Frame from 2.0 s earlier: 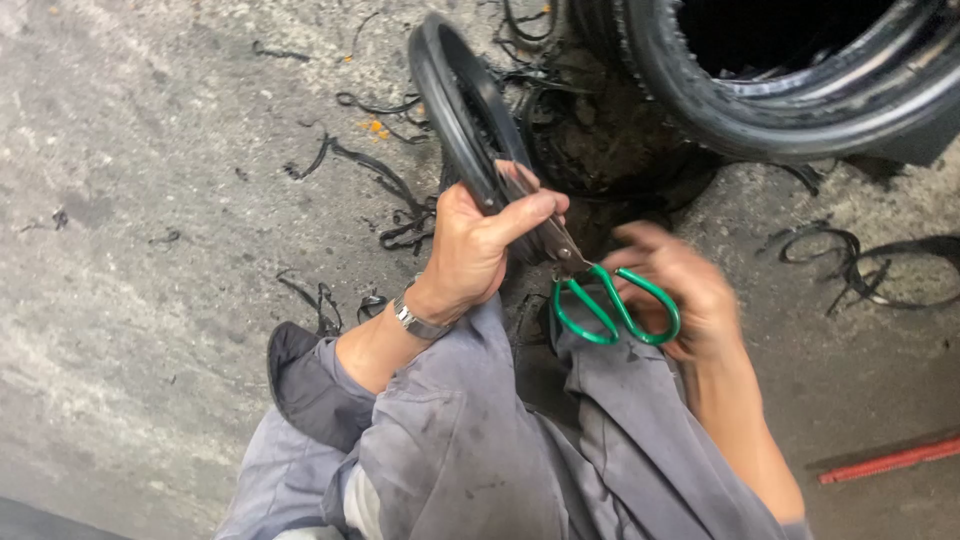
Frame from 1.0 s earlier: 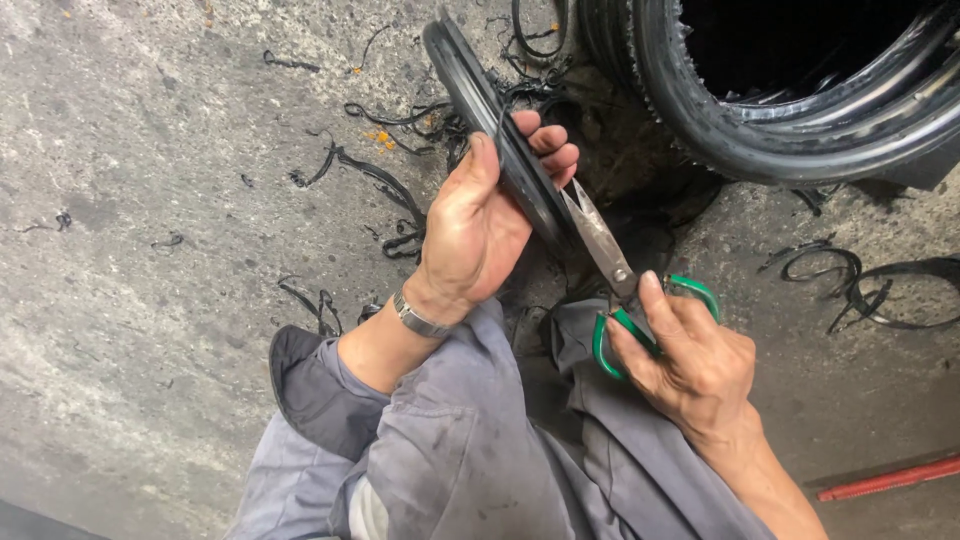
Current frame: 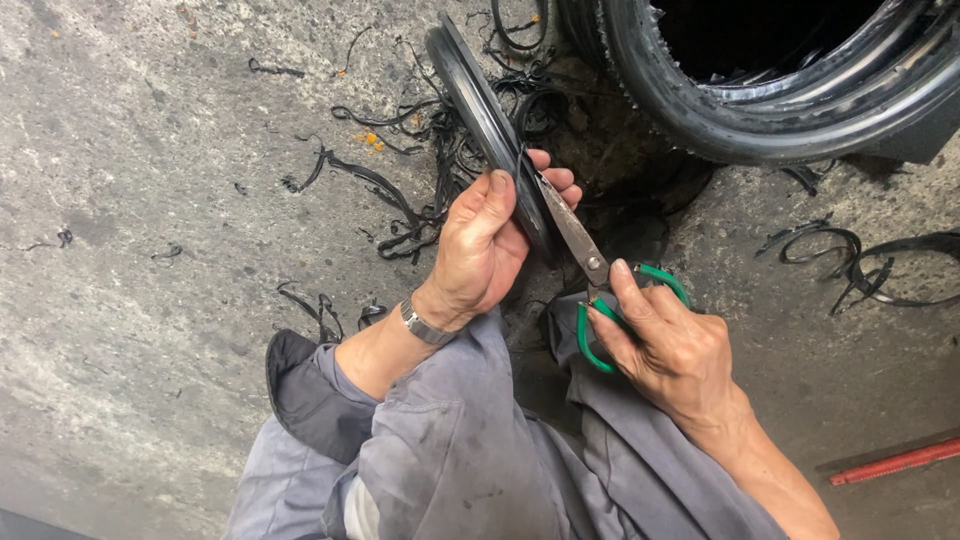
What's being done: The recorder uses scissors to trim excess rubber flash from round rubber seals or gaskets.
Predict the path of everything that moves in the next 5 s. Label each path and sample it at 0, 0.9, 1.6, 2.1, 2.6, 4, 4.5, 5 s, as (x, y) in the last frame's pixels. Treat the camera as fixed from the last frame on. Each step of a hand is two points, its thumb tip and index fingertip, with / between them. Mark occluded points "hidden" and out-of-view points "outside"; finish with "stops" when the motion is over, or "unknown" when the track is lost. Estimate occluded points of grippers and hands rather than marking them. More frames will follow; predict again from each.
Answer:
black rubber seal ring: (495, 135) (527, 156) (464, 138) (476, 140) (482, 143) (495, 178) (472, 153) (485, 149)
green-handled scissors: (600, 272) (612, 256) (592, 280) (591, 276) (593, 275) (636, 270) (606, 291) (603, 283)
left hand: (496, 174)/(542, 156) (539, 234)/(555, 179) (451, 170)/(485, 136) (479, 177)/(507, 151) (492, 184)/(519, 157) (468, 172)/(504, 154) (456, 163)/(494, 137) (501, 194)/(530, 168)
right hand: (596, 312)/(615, 262) (606, 301)/(629, 250) (589, 320)/(608, 271) (589, 316)/(607, 266) (591, 316)/(608, 265) (637, 306)/(658, 256) (601, 330)/(621, 280) (599, 324)/(620, 272)

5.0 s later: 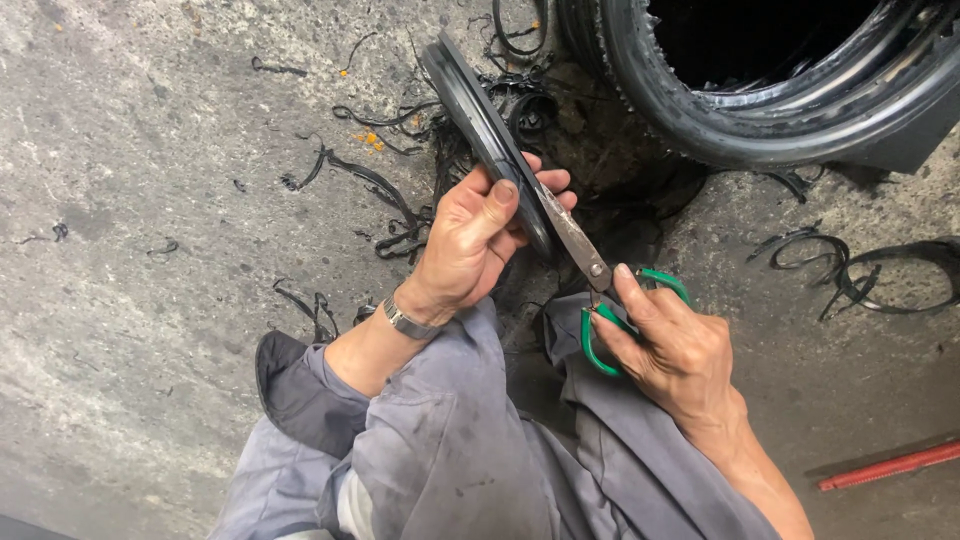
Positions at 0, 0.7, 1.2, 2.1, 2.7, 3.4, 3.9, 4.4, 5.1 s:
black rubber seal ring: (489, 143) (500, 154) (511, 170) (487, 147) (502, 153) (501, 170) (478, 139) (489, 145) (505, 169)
green-handled scissors: (603, 278) (603, 277) (632, 259) (605, 278) (606, 278) (642, 263) (602, 273) (598, 270) (593, 262)
left hand: (504, 187)/(533, 162) (535, 216)/(558, 192) (503, 191)/(530, 163) (503, 192)/(526, 160) (538, 224)/(557, 197) (500, 191)/(528, 160) (504, 182)/(526, 152) (523, 206)/(544, 181) (554, 275)/(576, 236)
right hand: (599, 319)/(620, 267) (599, 321)/(621, 268) (620, 304)/(644, 253) (602, 317)/(621, 265) (602, 320)/(621, 268) (636, 299)/(662, 249) (598, 311)/(621, 260) (597, 310)/(615, 258) (590, 297)/(609, 245)

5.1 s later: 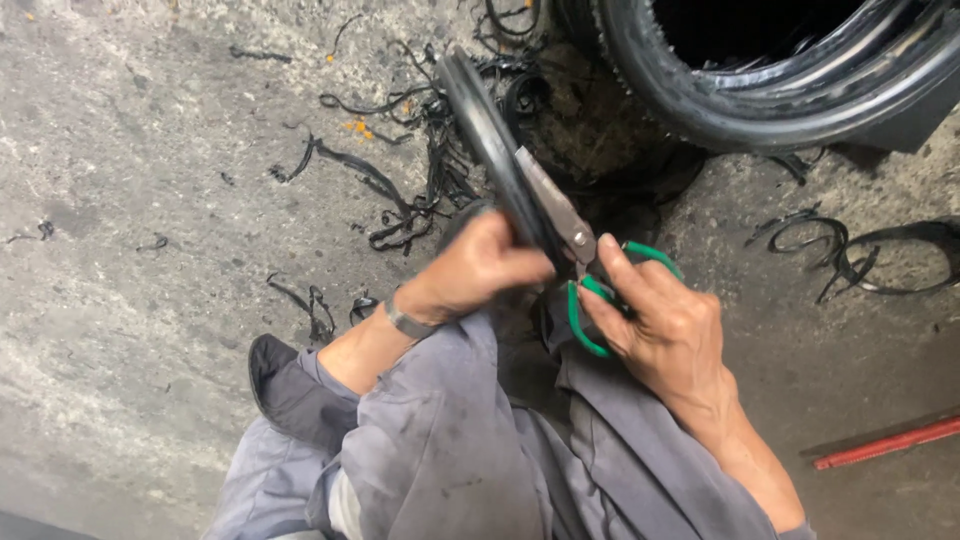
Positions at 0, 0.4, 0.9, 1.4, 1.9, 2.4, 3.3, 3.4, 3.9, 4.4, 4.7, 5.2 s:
black rubber seal ring: (499, 158) (477, 138) (477, 131) (486, 140) (504, 155) (498, 139) (488, 127) (489, 127) (491, 129) (495, 130) (493, 134) (531, 144)
green-handled scissors: (590, 252) (618, 258) (596, 264) (595, 265) (598, 260) (646, 241) (613, 265) (612, 264) (608, 264) (603, 265) (603, 265) (615, 249)
left hand: (550, 266)/(573, 226) (482, 169)/(508, 135) (487, 171)/(514, 139) (509, 190)/(528, 160) (556, 253)/(573, 231) (486, 170)/(509, 139) (493, 165)/(513, 138) (493, 166)/(514, 139) (501, 167)/(519, 138) (511, 184)/(531, 155) (516, 193)/(535, 164) (535, 211)/(553, 161)
right hand: (587, 288)/(606, 234) (616, 289)/(643, 239) (593, 303)/(612, 250) (594, 306)/(612, 255) (593, 303)/(612, 252) (635, 281)/(665, 233) (602, 303)/(628, 253) (606, 300)/(633, 250) (602, 301)/(625, 251) (601, 302)/(620, 254) (601, 304)/(620, 255) (607, 289)/(635, 237)

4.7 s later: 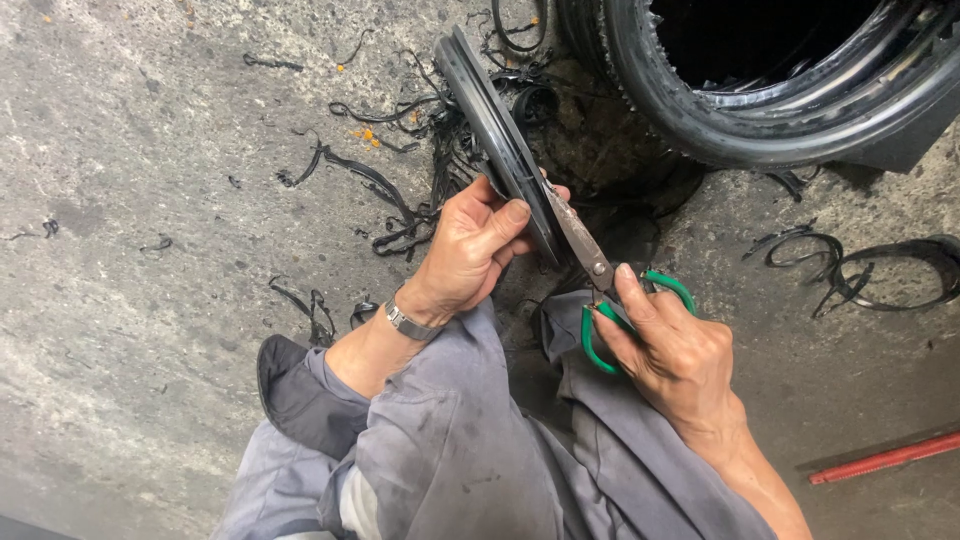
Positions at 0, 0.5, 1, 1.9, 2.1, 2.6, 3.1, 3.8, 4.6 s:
black rubber seal ring: (499, 147) (537, 158) (488, 137) (534, 199) (550, 211) (528, 264) (630, 401) (762, 341) (580, 221)
green-handled scissors: (605, 276) (617, 260) (608, 280) (632, 256) (603, 251) (579, 317) (786, 402) (913, 408) (702, 292)
left hand: (521, 205)/(539, 176) (539, 222)/(557, 174) (504, 193)/(515, 156) (564, 315)/(580, 292) (574, 329)/(582, 308) (505, 246)/(475, 195) (507, 314)/(540, 317) (631, 373)/(632, 380) (496, 113)/(498, 113)
right hand: (602, 314)/(621, 266) (608, 300)/(636, 248) (604, 319)/(629, 269) (601, 307)/(646, 249) (591, 310)/(630, 237) (567, 353)/(594, 277) (776, 466)/(726, 451) (829, 383)/(841, 374) (653, 289)/(693, 242)

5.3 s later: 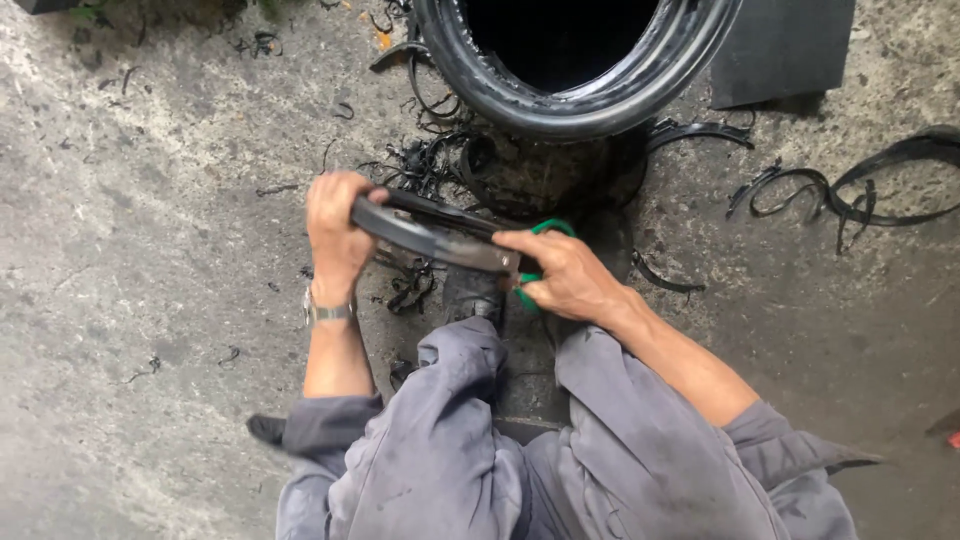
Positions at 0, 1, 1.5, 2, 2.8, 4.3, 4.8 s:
black rubber seal ring: (442, 233) (417, 183) (412, 180) (421, 175) (422, 178) (427, 178) (435, 180)
green-handled scissors: (507, 262) (544, 218) (515, 254) stops
left hand: (395, 192)/(376, 191) (377, 205)/(407, 179) (383, 223)/(394, 191) (398, 224)/(409, 192) (415, 225)/(428, 194) (428, 226)/(439, 196) (450, 234)/(460, 203)
right hand: (516, 283)/(496, 236) (539, 256)/(532, 195) (532, 283)/(519, 235) stops

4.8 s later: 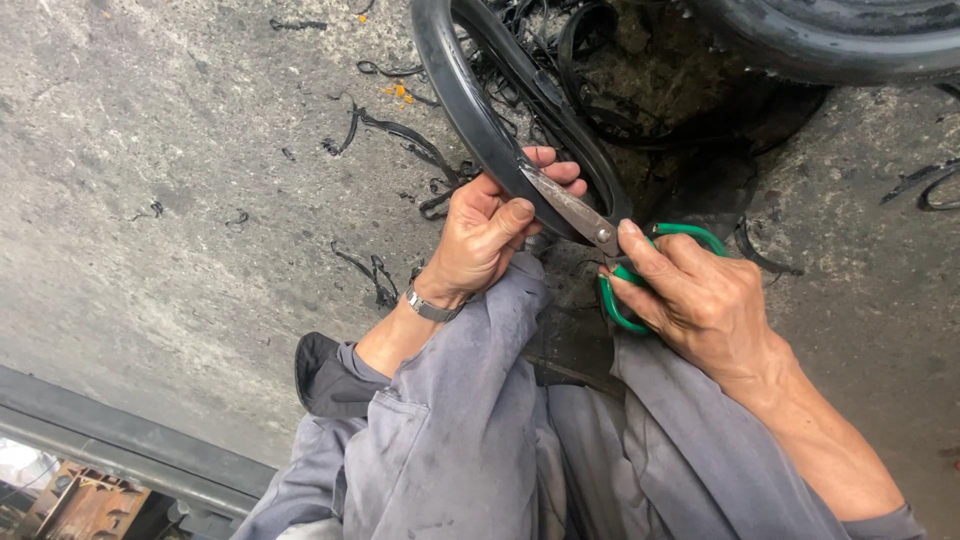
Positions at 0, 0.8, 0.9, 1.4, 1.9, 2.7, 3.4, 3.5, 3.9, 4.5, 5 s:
black rubber seal ring: (519, 112) (523, 127) (524, 125) (535, 122) (540, 127) (542, 129) (543, 166) (546, 152) (503, 120) (521, 128) (522, 126)
green-handled scissors: (610, 241) (617, 251) (627, 254) (629, 252) (629, 251) (625, 247) (631, 233) (715, 213) (627, 270) stops
left hand: (526, 201)/(545, 151) (488, 177)/(507, 126) (481, 176)/(502, 124) (503, 185)/(526, 138) (522, 194)/(542, 146) (553, 217)/(573, 167) (511, 192)/(546, 148) (486, 192)/(520, 152) (443, 173)/(478, 134) (477, 185)/(506, 145) (492, 192)/(517, 153)
right hand: (612, 282)/(623, 225) (623, 289)/(632, 231) (630, 292)/(640, 235) (635, 300)/(646, 237) (630, 294)/(643, 235) (625, 291)/(639, 234) (634, 273)/(654, 219) (679, 264)/(708, 215) (639, 304)/(649, 249) (629, 301)/(641, 244) (632, 305)/(638, 248)

